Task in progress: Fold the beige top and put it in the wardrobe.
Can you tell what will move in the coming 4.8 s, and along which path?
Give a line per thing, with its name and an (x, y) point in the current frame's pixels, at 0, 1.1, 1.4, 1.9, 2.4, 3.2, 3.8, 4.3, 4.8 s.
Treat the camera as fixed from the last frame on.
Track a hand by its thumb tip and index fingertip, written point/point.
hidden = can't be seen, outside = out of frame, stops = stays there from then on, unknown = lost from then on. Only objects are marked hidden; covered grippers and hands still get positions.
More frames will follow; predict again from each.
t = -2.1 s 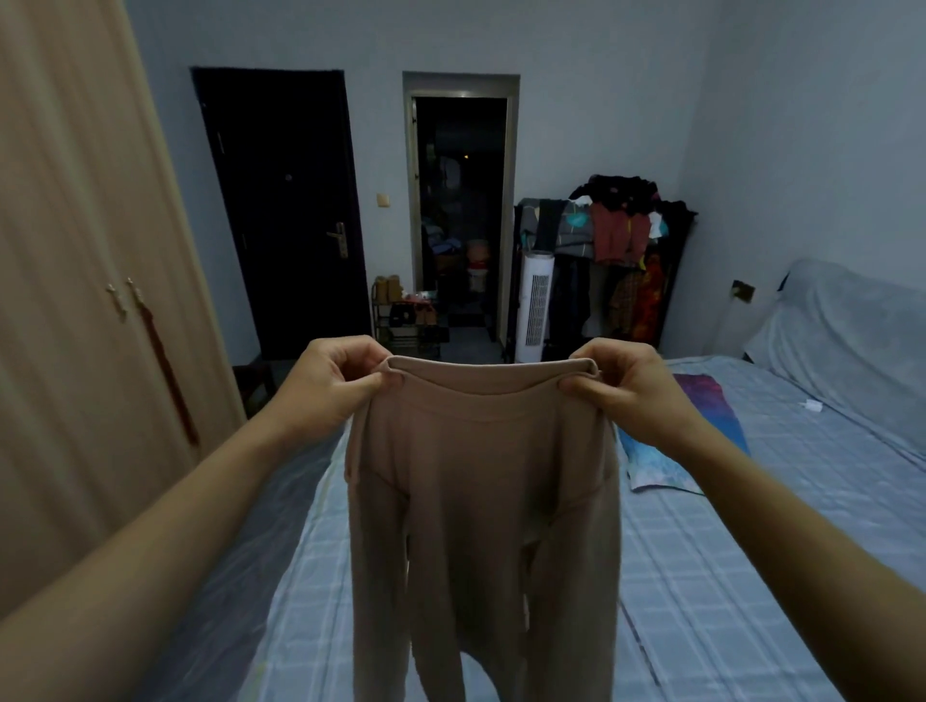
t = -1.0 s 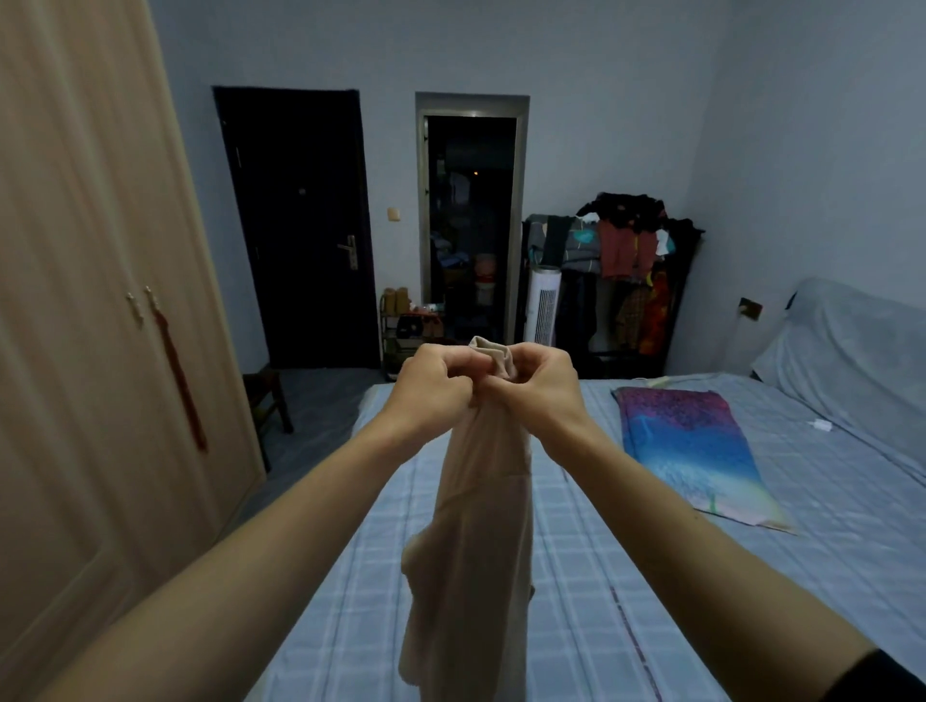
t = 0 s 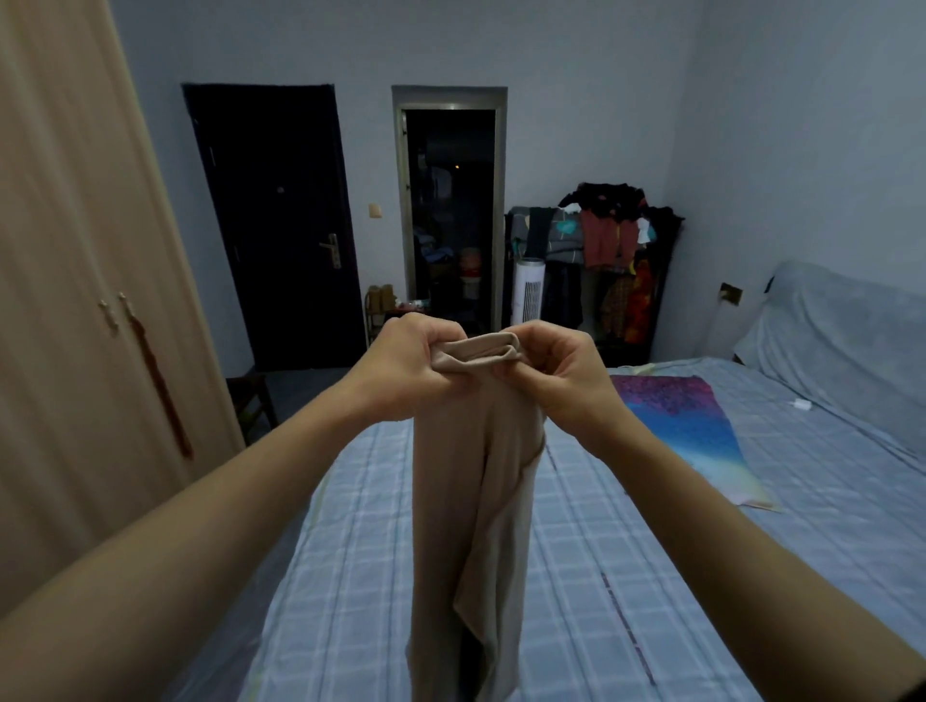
beige long-sleeved top: (470, 528) (463, 491) (444, 499) (401, 526) (425, 526) (476, 465) (483, 512) (487, 701) outside
left hand: (479, 380)/(470, 377) (410, 335)/(402, 335) (428, 334)/(418, 337) (376, 366)/(364, 368) (382, 381)/(377, 378) (427, 342)/(423, 347) (417, 478)/(423, 477) outside outside
right hand: (499, 359)/(491, 348) (548, 409)/(546, 416) (513, 505)/(514, 507) (507, 504)/(505, 512) (555, 496)/(546, 496) (559, 394)/(546, 386) (566, 475)/(556, 470) outside outside

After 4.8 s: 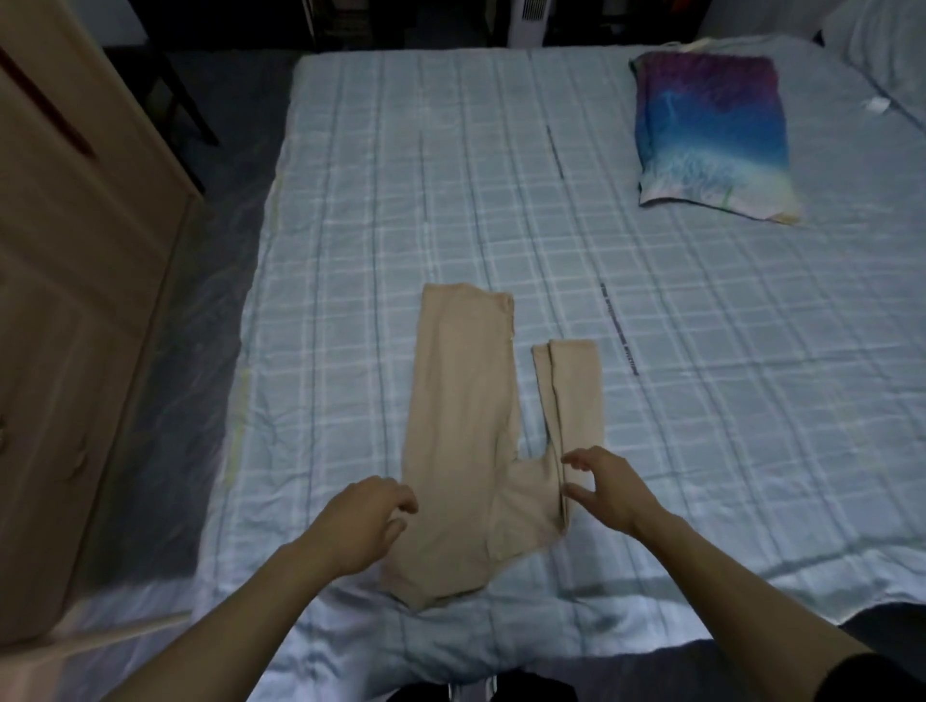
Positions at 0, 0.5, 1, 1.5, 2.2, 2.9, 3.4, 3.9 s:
left hand: (406, 513)/(418, 500) (430, 425)/(428, 407) (442, 380)/(433, 353) (442, 342)/(442, 323) (443, 316)/(434, 292) (450, 418)/(447, 388) (485, 410)/(473, 388) (558, 390)/(554, 369)
right hand: (562, 487)/(563, 459) (502, 415)/(505, 399) (470, 385)/(485, 357) (470, 345)/(485, 328) (467, 335)/(489, 310) (457, 405)/(465, 378) (501, 391)/(515, 362) (546, 405)/(575, 376)

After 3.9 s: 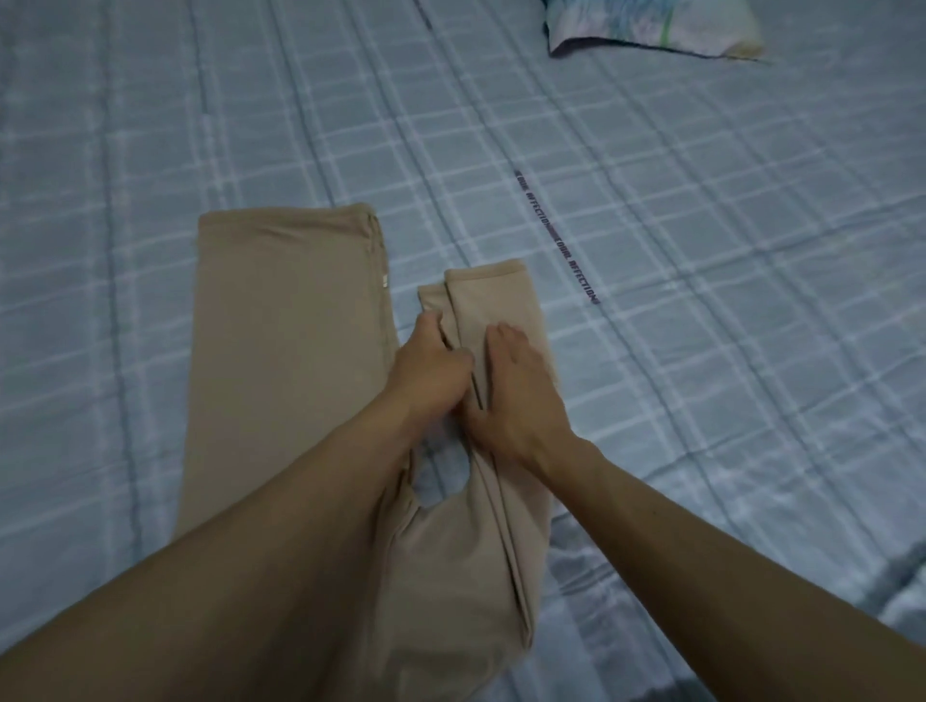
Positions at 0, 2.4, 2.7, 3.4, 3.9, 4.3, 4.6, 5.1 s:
beige long-sleeved top: (369, 492) (302, 425) (319, 438) (308, 427) (315, 443) (322, 480) (311, 483) (296, 498)
left hand: (469, 356)/(458, 318) (179, 179)/(199, 168) (188, 258)/(199, 245) (209, 255)/(215, 216) (287, 319)/(286, 270) (305, 378)/(297, 324) (301, 419)/(292, 360) (307, 456)/(310, 401)
right hand: (455, 387)/(498, 324) (157, 221)/(217, 178) (235, 293)/(258, 256) (302, 262)/(304, 225) (334, 341)/(354, 307) (333, 502)/(373, 482) (384, 503)/(409, 526) (304, 448)/(319, 397)

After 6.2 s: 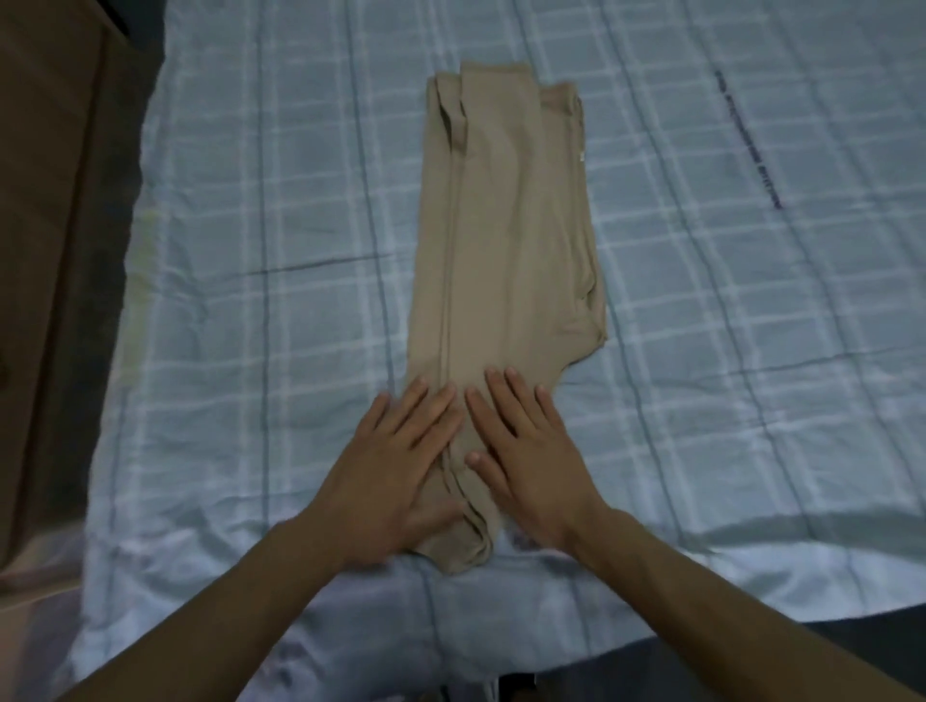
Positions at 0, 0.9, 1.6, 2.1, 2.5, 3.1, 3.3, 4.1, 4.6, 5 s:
beige long-sleeved top: (499, 311) (501, 306) (519, 201) (510, 130) (502, 162) stops
left hand: (467, 495)/(461, 410) (471, 496)/(462, 404) (481, 168)/(498, 150) (492, 2)/outside (497, 114)/(496, 76) (492, 160)/(488, 121) (490, 163)/(480, 123) (442, 182)/(449, 176) (490, 184)/(483, 144) (489, 257)/(496, 201)
right hand: (472, 446)/(474, 392) (507, 434)/(478, 417) (544, 151)/(553, 176) (531, 5)/(538, 32) (504, 113)/(506, 97) (508, 166)/(524, 126) (514, 165)/(532, 126) (557, 184)/(552, 165) (505, 182)/(521, 145) (509, 224)/(527, 175)

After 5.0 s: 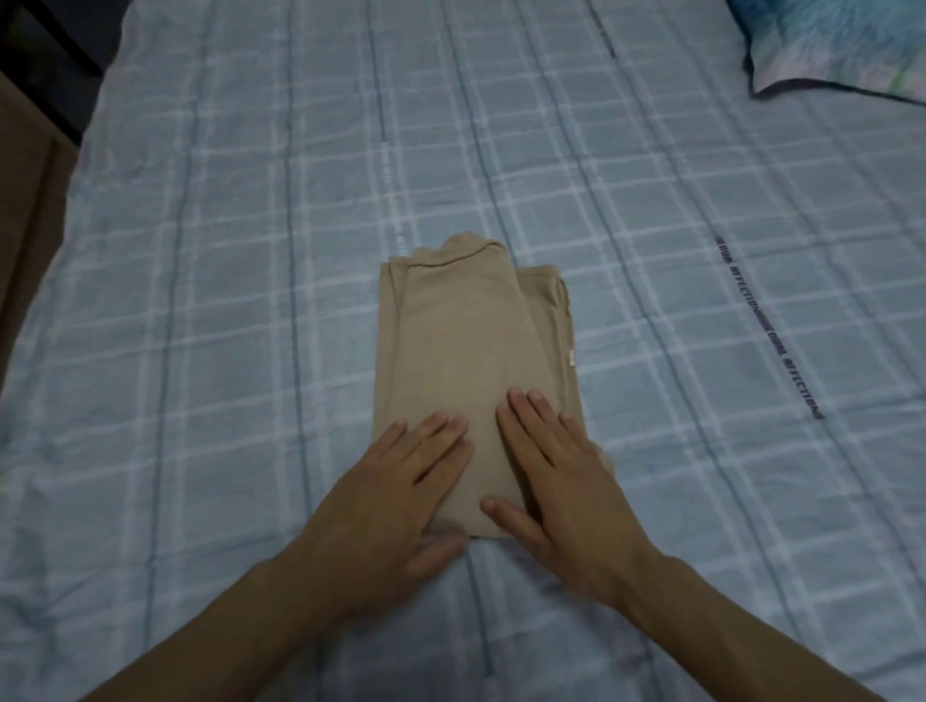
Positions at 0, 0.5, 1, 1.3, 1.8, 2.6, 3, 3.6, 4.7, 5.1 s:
beige long-sleeved top: (472, 398) (477, 388) (487, 477) (501, 614) (511, 564) (489, 472) (489, 472) (485, 475) (517, 396) hidden
left hand: (461, 534)/(468, 442) (427, 504)/(460, 456) (433, 634)/(485, 561) outside (450, 619)/(456, 560) (494, 478)/(477, 410) (473, 466)/(467, 398) (465, 574)/(460, 458) (422, 498)/(460, 388) unknown
right hand: (485, 490)/(505, 405) (533, 501)/(512, 434) (574, 593)/(527, 521) outside (567, 578)/(580, 539) (510, 462)/(516, 400) (487, 459)/(498, 392) (484, 550)/(503, 440) (613, 475)/(535, 365) unknown

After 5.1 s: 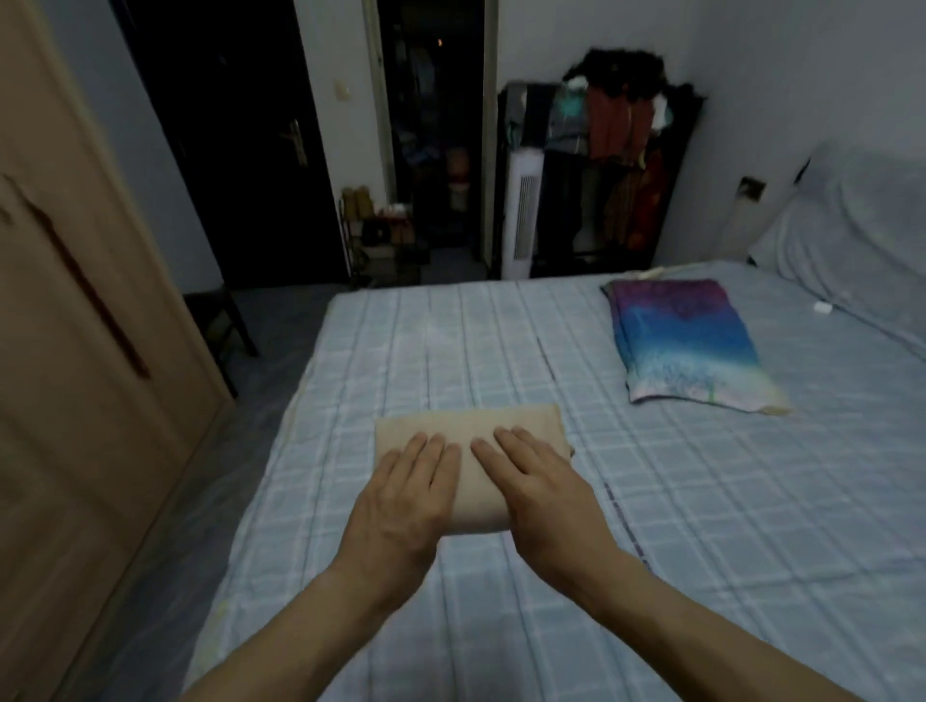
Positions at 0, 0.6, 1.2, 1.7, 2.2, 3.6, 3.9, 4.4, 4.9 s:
beige long-sleeved top: (472, 466) (170, 273) hidden hidden hidden hidden hidden hidden hidden
left hand: (411, 519)/(436, 458) (22, 447)/(82, 256) unknown
right hand: (515, 516)/(483, 450) (340, 377)/(202, 220) unknown

